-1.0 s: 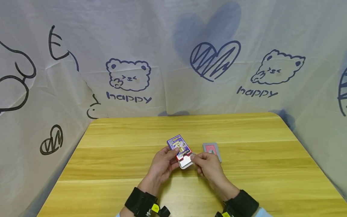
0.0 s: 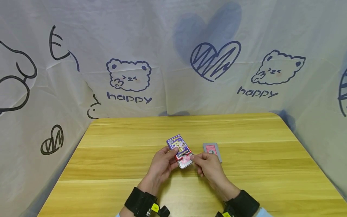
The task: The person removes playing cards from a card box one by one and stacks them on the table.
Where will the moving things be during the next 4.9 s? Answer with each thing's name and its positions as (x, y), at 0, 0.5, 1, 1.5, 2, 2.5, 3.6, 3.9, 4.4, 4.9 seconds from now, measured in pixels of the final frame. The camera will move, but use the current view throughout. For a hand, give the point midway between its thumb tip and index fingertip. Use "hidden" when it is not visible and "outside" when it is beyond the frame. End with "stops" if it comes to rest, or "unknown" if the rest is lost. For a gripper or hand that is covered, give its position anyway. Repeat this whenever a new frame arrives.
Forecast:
purple playing card box: (178, 146) (176, 145) (177, 146) (178, 146) (177, 146) (174, 144) (170, 143) stops
red-backed playing card: (185, 160) (183, 159) (184, 161) (184, 161) (185, 163) (184, 163) (212, 149) (212, 150) stops
left hand: (176, 145) (174, 143) (174, 143) (175, 143) (174, 143) (170, 142) (167, 141) stops
right hand: (189, 156) (190, 159) (190, 157) (189, 160) (190, 162) (191, 162) (218, 150) (217, 152) (220, 154) (220, 155)

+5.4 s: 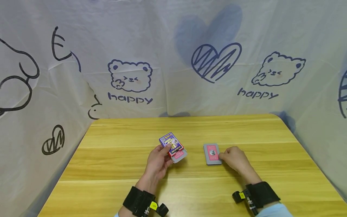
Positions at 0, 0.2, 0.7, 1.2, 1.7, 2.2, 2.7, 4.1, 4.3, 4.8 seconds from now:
purple playing card box: (171, 143) (171, 143) (176, 146) (179, 148) (179, 148) (179, 148) (179, 148) (178, 147) (178, 147) (171, 143)
red-backed playing card: (179, 155) (179, 155) (183, 158) (185, 161) stops
left hand: (168, 141) (168, 141) (172, 143) (176, 146) (176, 145) (175, 145) (176, 146) (175, 145) (175, 145) (168, 142)
right hand: (220, 156) (220, 155) (202, 153) (190, 158) (191, 159) (190, 158) (190, 160) stops

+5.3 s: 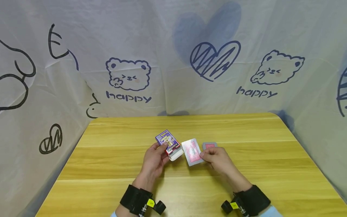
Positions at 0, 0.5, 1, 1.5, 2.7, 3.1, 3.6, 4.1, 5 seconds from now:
purple playing card box: (168, 142) (170, 142) (172, 143) (172, 144) (172, 143) (172, 143) (174, 145) (177, 146) (181, 148)
red-backed playing card: (192, 152) (208, 145) (212, 149) (211, 150) (211, 152) (211, 152) (210, 149) stops
left hand: (165, 140) (167, 140) (168, 141) (168, 141) (168, 141) (168, 141) (171, 142) (174, 144) (179, 147)
right hand: (199, 154) (212, 149) (216, 152) (216, 153) (218, 155) (218, 155) (207, 151) (189, 156) (190, 156)

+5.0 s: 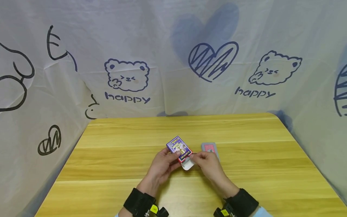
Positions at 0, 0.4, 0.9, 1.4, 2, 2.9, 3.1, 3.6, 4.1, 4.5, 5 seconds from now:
purple playing card box: (179, 149) (181, 149) (179, 148) (173, 145) (175, 146) (168, 143) stops
red-backed playing card: (185, 160) (187, 160) (185, 161) (183, 158) (184, 162) (205, 147) (211, 147) (211, 150) stops
left hand: (178, 147) (179, 148) (177, 146) (172, 144) (173, 144) (167, 141) stops
right hand: (189, 156) (189, 156) (189, 157) (189, 158) (189, 158) (210, 149) (215, 150) (215, 152) (216, 155) stops

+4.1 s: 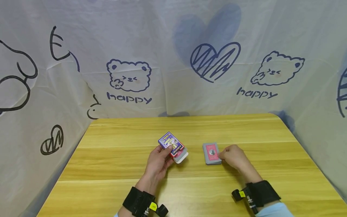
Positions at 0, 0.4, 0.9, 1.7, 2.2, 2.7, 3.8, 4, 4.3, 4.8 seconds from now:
purple playing card box: (171, 143) (171, 143) (171, 143) (177, 147) stops
red-backed playing card: (179, 154) (179, 154) (179, 154) (184, 158) (185, 158) (187, 160) stops
right hand: (217, 156) (218, 156) (219, 156) (202, 151) (192, 157) stops

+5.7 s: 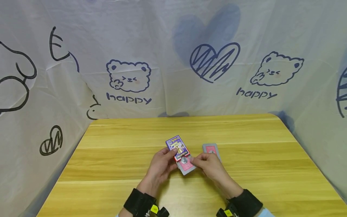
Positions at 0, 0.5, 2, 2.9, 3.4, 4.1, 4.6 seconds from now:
purple playing card box: (177, 148) (173, 145) (171, 144) (172, 144) (172, 144) (172, 144) (175, 146)
red-backed playing card: (185, 163) (185, 164) (214, 151) (212, 153) (212, 154) (211, 153) (208, 147)
left hand: (175, 145) (171, 143) stops
right hand: (190, 159) (190, 162) (217, 151) (217, 154) (217, 155) (217, 154) (201, 154)

